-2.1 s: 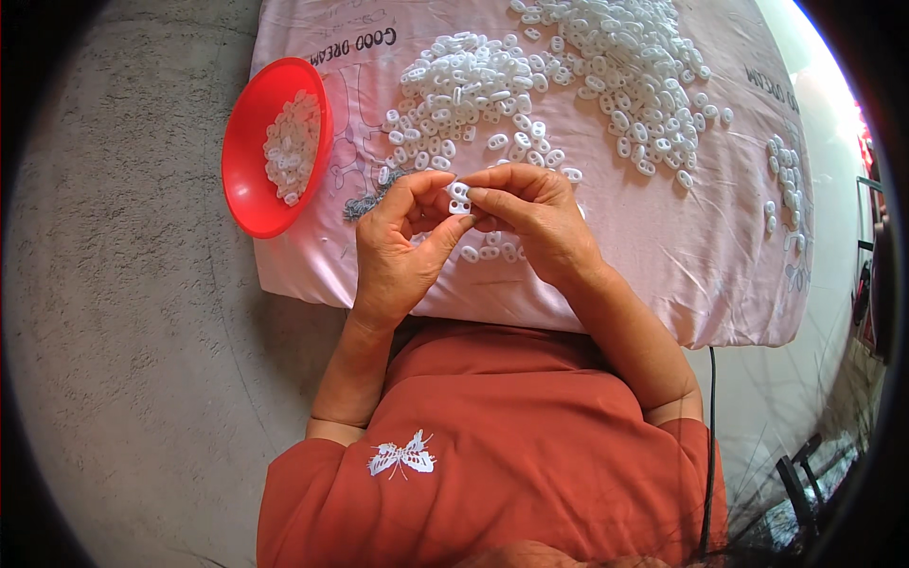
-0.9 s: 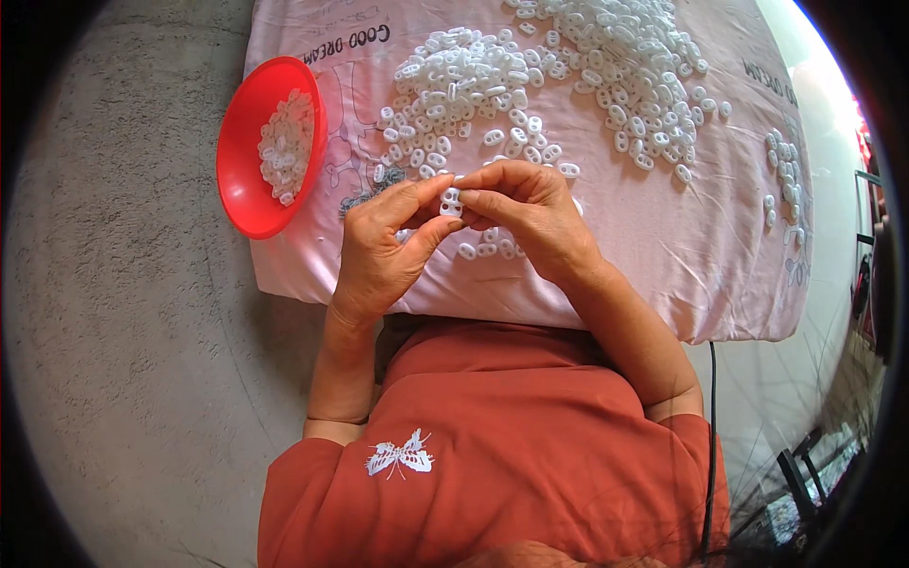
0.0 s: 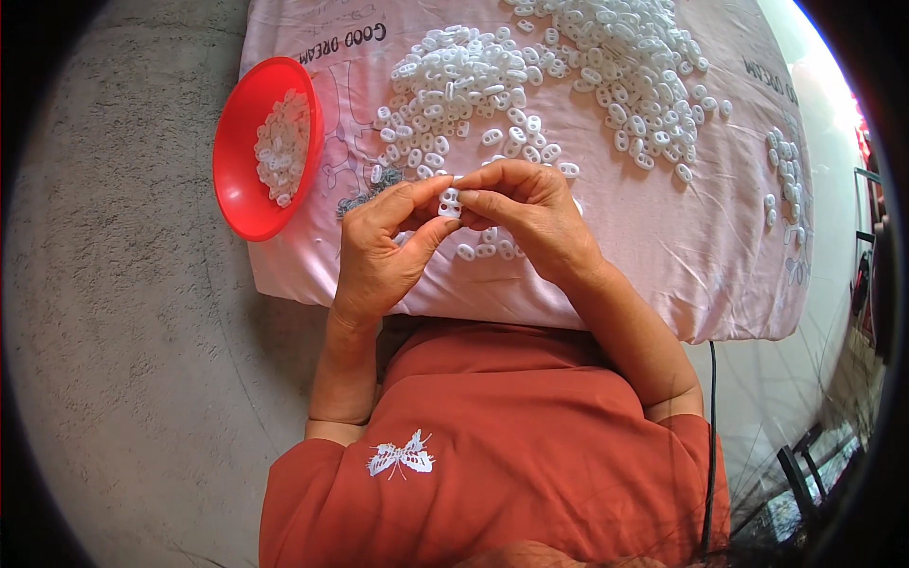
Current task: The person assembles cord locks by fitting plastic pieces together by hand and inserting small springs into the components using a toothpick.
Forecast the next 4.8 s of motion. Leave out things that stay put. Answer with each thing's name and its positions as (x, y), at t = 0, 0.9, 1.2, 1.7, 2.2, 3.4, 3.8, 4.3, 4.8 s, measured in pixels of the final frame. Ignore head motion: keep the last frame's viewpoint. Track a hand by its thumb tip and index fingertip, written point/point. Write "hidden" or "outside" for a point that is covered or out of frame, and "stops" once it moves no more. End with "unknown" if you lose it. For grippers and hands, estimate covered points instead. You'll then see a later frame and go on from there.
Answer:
white cord lock housing: (449, 210) (445, 214) (446, 215) (447, 217) (447, 215) (452, 213) (449, 211) (454, 198) (277, 161)
white cord lock plunger: (450, 196) (449, 199) (450, 202) (451, 204) (448, 201) (451, 203) (448, 206) (453, 192) (276, 157)
left hand: (453, 222)/(451, 177) (449, 225)/(447, 184) (450, 228)/(448, 188) (451, 229)/(449, 188) (447, 226)/(445, 186) (451, 220)/(451, 193) (450, 217)/(448, 195) (453, 211)/(455, 182) (275, 164)/(271, 152)
right hand: (466, 196)/(455, 186) (459, 210)/(452, 194) (460, 214)/(452, 193) (462, 217)/(454, 196) (461, 207)/(450, 195) (467, 209)/(456, 200) (465, 212)/(455, 203) (469, 201)/(460, 188) (500, 163)/(488, 158)

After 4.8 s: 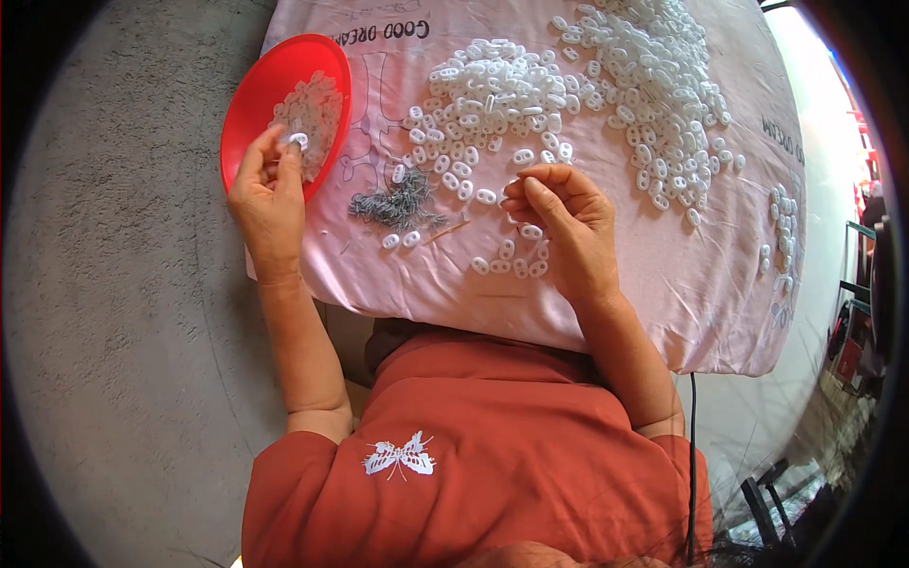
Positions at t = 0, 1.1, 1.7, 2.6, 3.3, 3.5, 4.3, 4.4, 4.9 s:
small tangle of metal springs: hidden hidden (428, 234) (444, 229) (465, 229) (467, 229) (462, 224) (461, 221) (441, 216)
left hand: (296, 145)/(293, 132) (424, 232)/(429, 224) (422, 233)/(421, 227) (439, 228)/(439, 226) (460, 228)/(468, 219) (460, 228)/(467, 221) (458, 222)/(459, 220) (456, 221)/(458, 221) (437, 215)/(440, 213)
right hand: (530, 184)/(518, 176) (537, 180)/(524, 173) (537, 179)/(524, 172) (486, 224)/(482, 214) (474, 240)/(473, 232) (474, 237)/(473, 231) (475, 234)/(471, 225) (476, 235)/(469, 226) (487, 225)/(477, 217)

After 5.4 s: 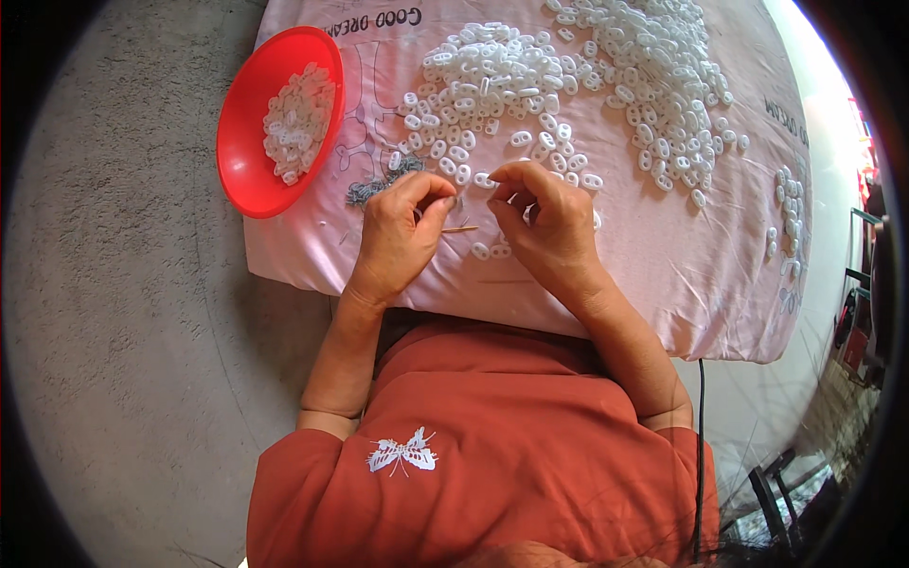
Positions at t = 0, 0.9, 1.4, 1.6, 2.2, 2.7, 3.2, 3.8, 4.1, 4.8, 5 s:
small tangle of metal springs: (453, 200) (468, 181) (460, 201) (459, 200) (475, 203) (472, 204) (475, 209) (473, 212) (472, 215) (477, 216) (462, 206)
left hand: (446, 201)/(447, 196) (458, 178)/(467, 172) (452, 201)/(457, 193) (451, 203)/(451, 196) (462, 204)/(465, 201) (460, 207)/(461, 202) (466, 213)/(463, 203) (462, 215)/(468, 201) (461, 217)/(470, 203) (466, 217)/(467, 207) (457, 214)/(455, 199)
right hand: (501, 200)/(498, 178) (510, 190)/(509, 176) (506, 189)/(505, 177) (502, 192)/(502, 180) (486, 207)/(491, 187) (484, 209)/(489, 181) (482, 210)/(486, 181) (484, 213)/(480, 173) stops

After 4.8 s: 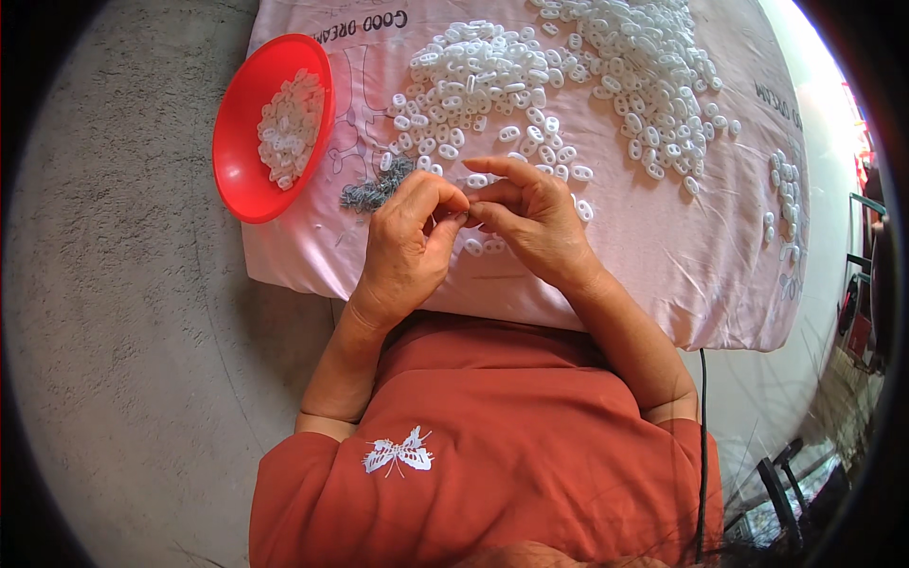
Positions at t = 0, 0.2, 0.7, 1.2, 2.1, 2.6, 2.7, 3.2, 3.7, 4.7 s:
small tangle of metal springs: (467, 213) (453, 204) (441, 195) (431, 197) (426, 204) (437, 217) (435, 215) (432, 214) (429, 206) (427, 204)
left hand: (457, 214)/(457, 205) (448, 212)/(445, 197) (435, 198)/(443, 187) (426, 202)/(435, 192) (413, 205)/(418, 196) (429, 218)/(430, 211) (427, 218)/(428, 211) (423, 216)/(423, 210) (422, 213)/(425, 206) (416, 208)/(419, 200)
right hand: (471, 208)/(462, 167) (471, 208)/(464, 170) (482, 198)/(475, 174) (498, 184)/(485, 152) (489, 193)/(472, 153) (497, 184)/(485, 150) stops

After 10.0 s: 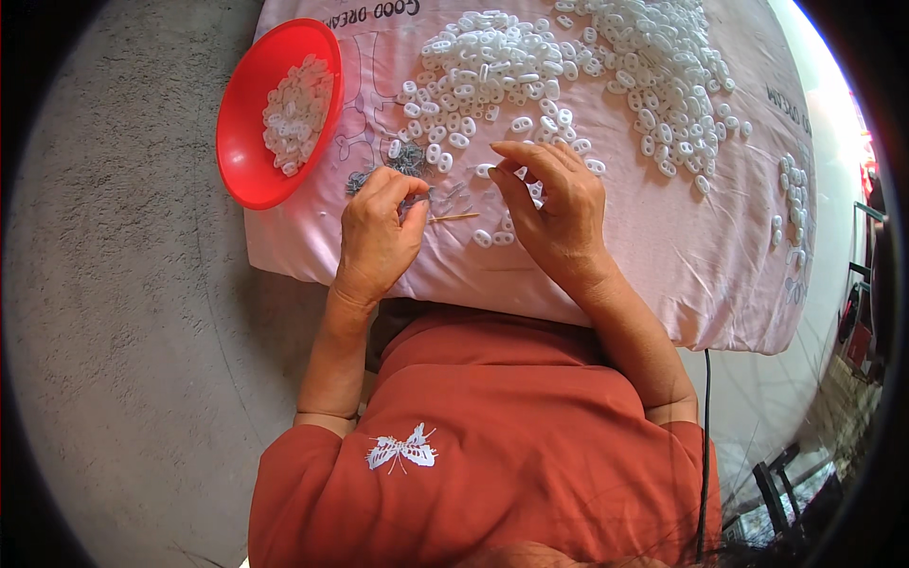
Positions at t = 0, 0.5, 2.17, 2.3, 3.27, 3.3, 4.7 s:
small tangle of metal springs: (428, 196) (429, 202) (466, 206) (463, 205) (435, 184) (430, 181) (450, 203)
left hand: (420, 203)/(420, 192) (423, 207)/(420, 196) (457, 204)/(456, 200) (455, 205)/(454, 201) (427, 190)/(429, 185) (424, 188)/(426, 182) (440, 204)/(442, 196)

